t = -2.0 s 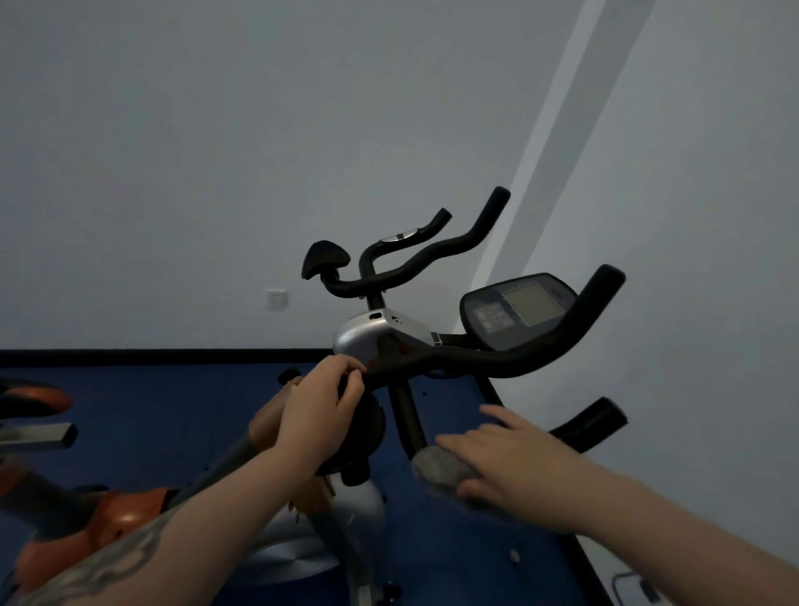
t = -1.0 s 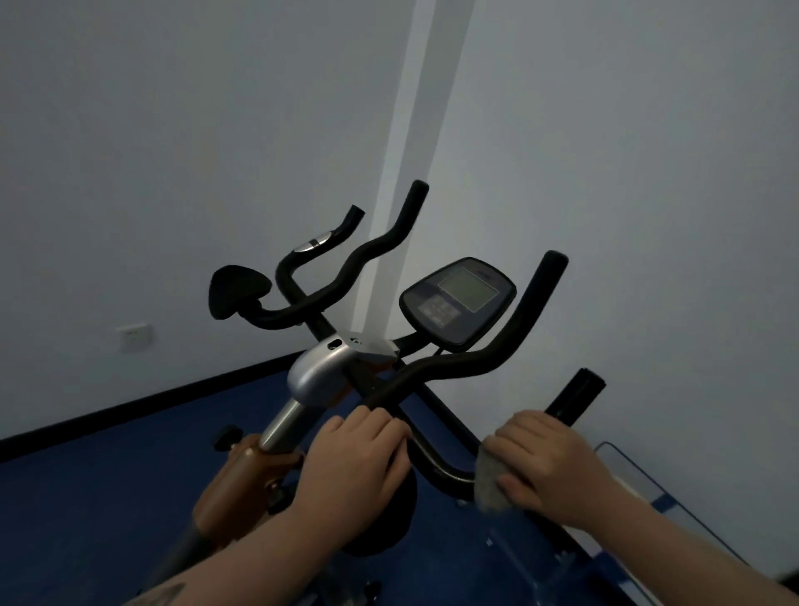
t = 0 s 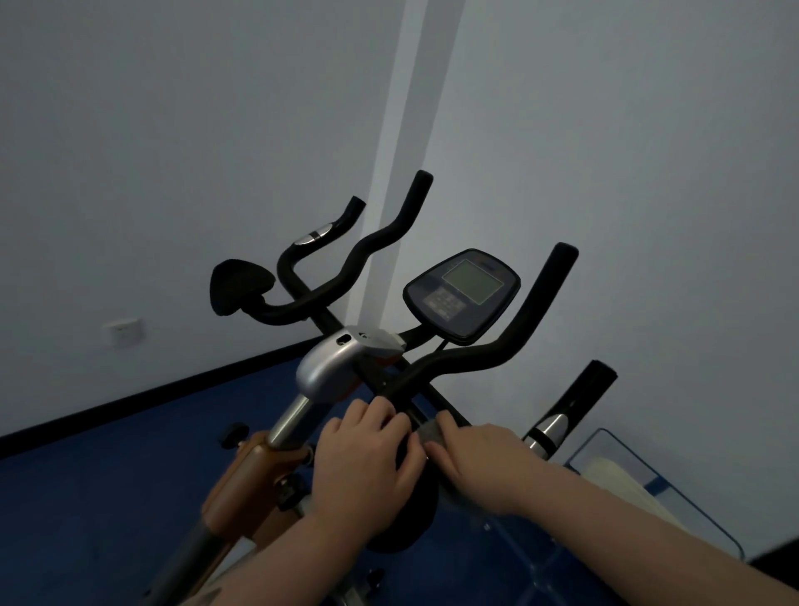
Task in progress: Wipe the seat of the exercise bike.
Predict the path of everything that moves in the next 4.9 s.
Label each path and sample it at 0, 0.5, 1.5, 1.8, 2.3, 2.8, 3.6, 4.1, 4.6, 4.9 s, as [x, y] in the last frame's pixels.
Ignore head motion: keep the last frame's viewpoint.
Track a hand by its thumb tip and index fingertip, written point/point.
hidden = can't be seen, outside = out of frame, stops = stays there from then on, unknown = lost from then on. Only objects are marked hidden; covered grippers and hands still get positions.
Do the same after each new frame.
gray cleaning cloth: [432, 440] [433, 442] [484, 481] [524, 442] [493, 447] [430, 438] [442, 476] [503, 462] [502, 449] [540, 436]
right hand: [423, 443]/[436, 428] [430, 439]/[445, 433] [499, 456]/[491, 448] [549, 421]/[528, 419] [515, 433]/[504, 445] [433, 439]/[432, 422] [418, 433]/[429, 424] [509, 427]/[508, 438] [512, 438]/[502, 435] [559, 412]/[546, 400]

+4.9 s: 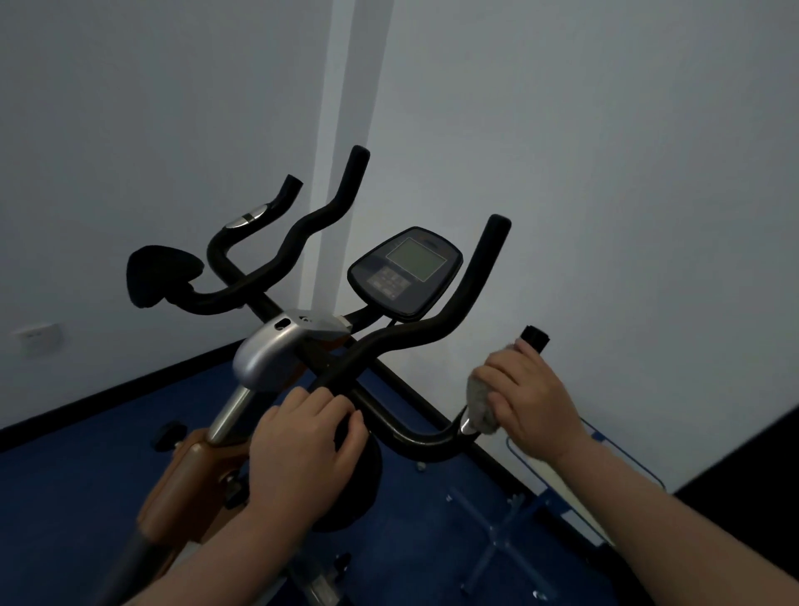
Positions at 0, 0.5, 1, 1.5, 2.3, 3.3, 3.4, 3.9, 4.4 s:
gray cleaning cloth: [482, 402] [416, 453] [385, 422] [370, 407] [405, 437] [485, 392] [483, 381] [466, 404] [454, 425]
right hand: [498, 377]/[487, 368] [419, 449]/[429, 440] [384, 436]/[375, 413] [350, 413]/[376, 405] [407, 455]/[390, 415] [487, 377]/[483, 373] [490, 375]/[485, 379] [472, 386]/[469, 392] [455, 409]/[454, 411]

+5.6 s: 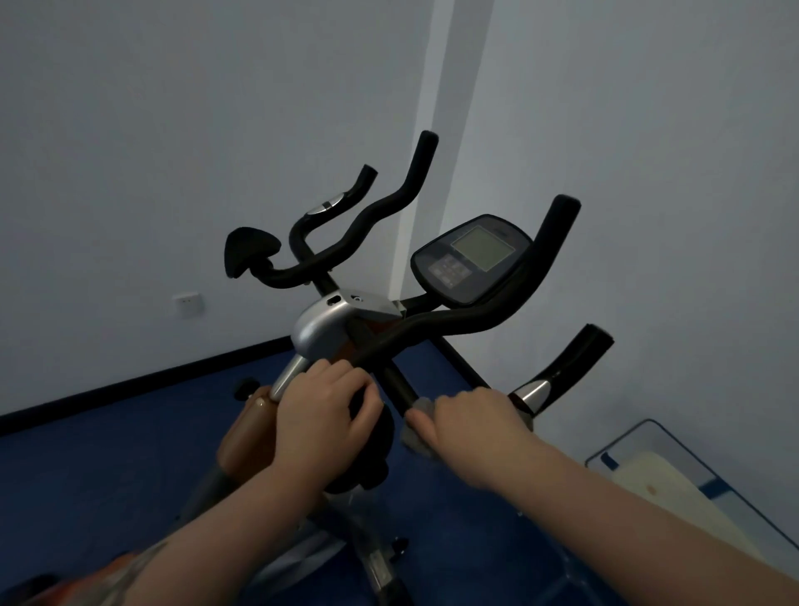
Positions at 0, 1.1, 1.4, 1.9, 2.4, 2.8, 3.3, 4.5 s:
gray cleaning cloth: [418, 429] [473, 422] [461, 423] [446, 441] [465, 441] [445, 443] [465, 432] [402, 397]
left hand: [371, 382]/[366, 401] [371, 384]/[368, 401] [369, 384]/[368, 398] [367, 384]/[367, 398] [367, 384]/[367, 400] [367, 384]/[365, 400] [368, 383]/[367, 400] [342, 368]/[341, 377]
right hand: [436, 426]/[401, 388] [470, 409]/[491, 411] [471, 401]/[480, 411] [450, 418]/[460, 419] [471, 416]/[477, 407] [458, 415]/[464, 416] [475, 406]/[486, 411] [411, 398]/[401, 380]

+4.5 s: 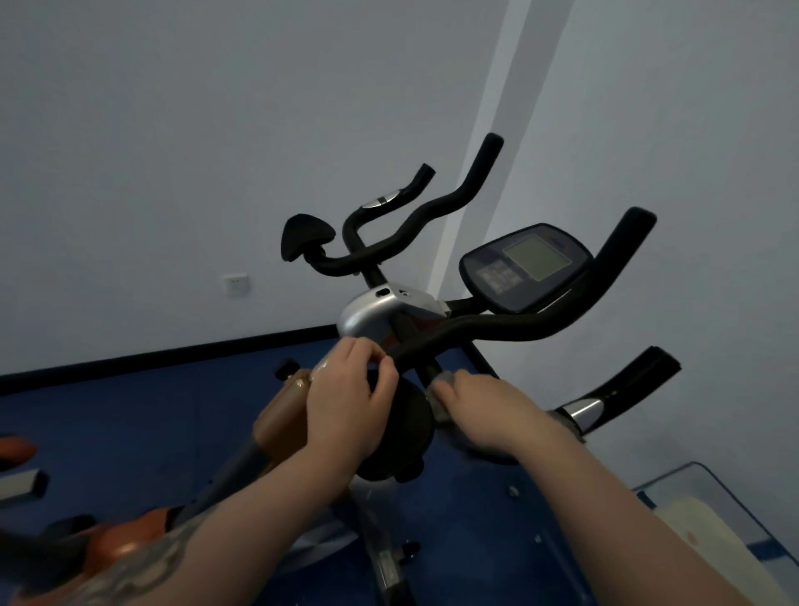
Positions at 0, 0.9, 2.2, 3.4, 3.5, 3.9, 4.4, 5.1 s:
gray cleaning cloth: [441, 397] [483, 287] [397, 319] [471, 424] [460, 408] [435, 371] [441, 377] [481, 425]
left hand: [388, 359]/[386, 368] [392, 362]/[402, 346] [397, 368]/[399, 386] [392, 370]/[398, 385] [393, 369]/[399, 383] [391, 364]/[397, 382] [391, 364]/[399, 378] [438, 372]/[434, 381]
right hand: [450, 400]/[441, 380] [503, 248]/[504, 247] [400, 325]/[391, 318] [456, 389]/[473, 400] [447, 373]/[458, 383] [427, 373]/[437, 379] [426, 355]/[439, 358] [476, 429]/[481, 409]

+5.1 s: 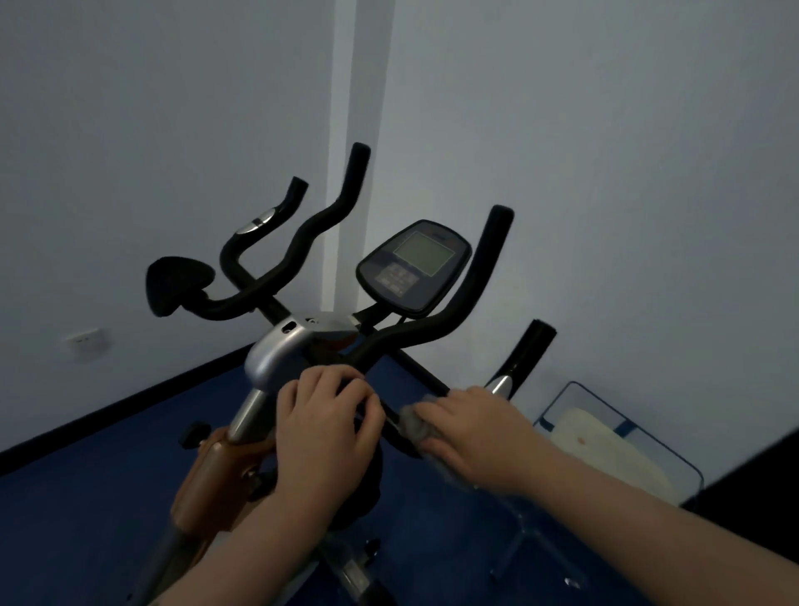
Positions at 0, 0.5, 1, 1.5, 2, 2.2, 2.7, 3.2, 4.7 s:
gray cleaning cloth: [419, 431] [475, 394] [508, 364] [529, 326] [523, 382] [489, 370] [448, 433] [407, 435] [486, 383]
left hand: [370, 398]/[368, 405] [395, 395]/[391, 414] [392, 394]/[391, 414] [394, 394]/[392, 413] [393, 394]/[392, 412] [392, 394]/[391, 411] [334, 402]/[339, 402] [324, 400]/[332, 397] [322, 404]/[330, 401]
right hand: [417, 438]/[415, 414] [482, 394]/[482, 379] [504, 351]/[517, 344] [543, 300]/[529, 310] [510, 397]/[525, 371] [490, 384]/[491, 366] [457, 450]/[439, 412] [404, 434]/[376, 392] [482, 367]/[490, 368]

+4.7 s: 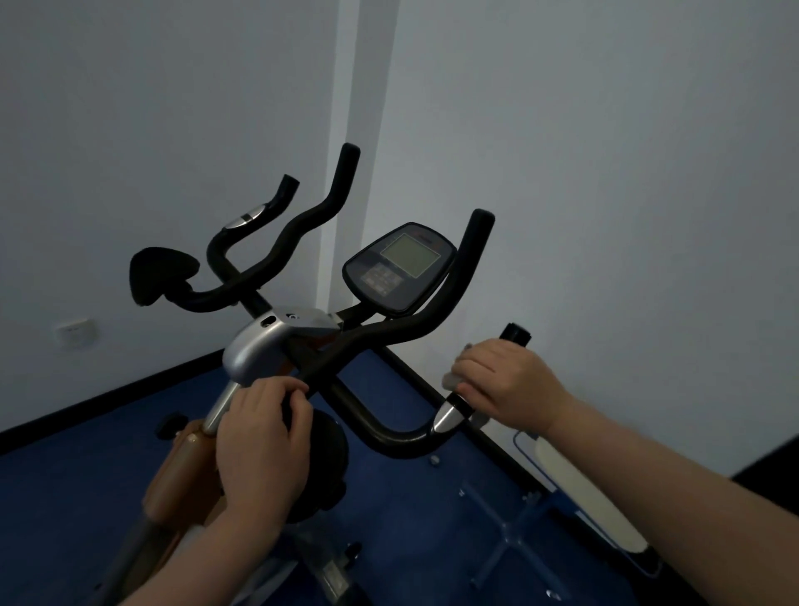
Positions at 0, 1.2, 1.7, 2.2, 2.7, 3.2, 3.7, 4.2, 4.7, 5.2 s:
gray cleaning cloth: [459, 384] [373, 437] [345, 390] [371, 412] [421, 436] [424, 425] [459, 397] [457, 400] [344, 401] [341, 397]
right hand: [456, 367]/[465, 369] [369, 416]/[366, 389] [345, 403]/[352, 391] [365, 438]/[361, 393] [413, 431]/[426, 420] [430, 413]/[437, 401] [457, 377]/[463, 373] [466, 374]/[468, 368] [349, 388]/[348, 375] [333, 387]/[340, 383]

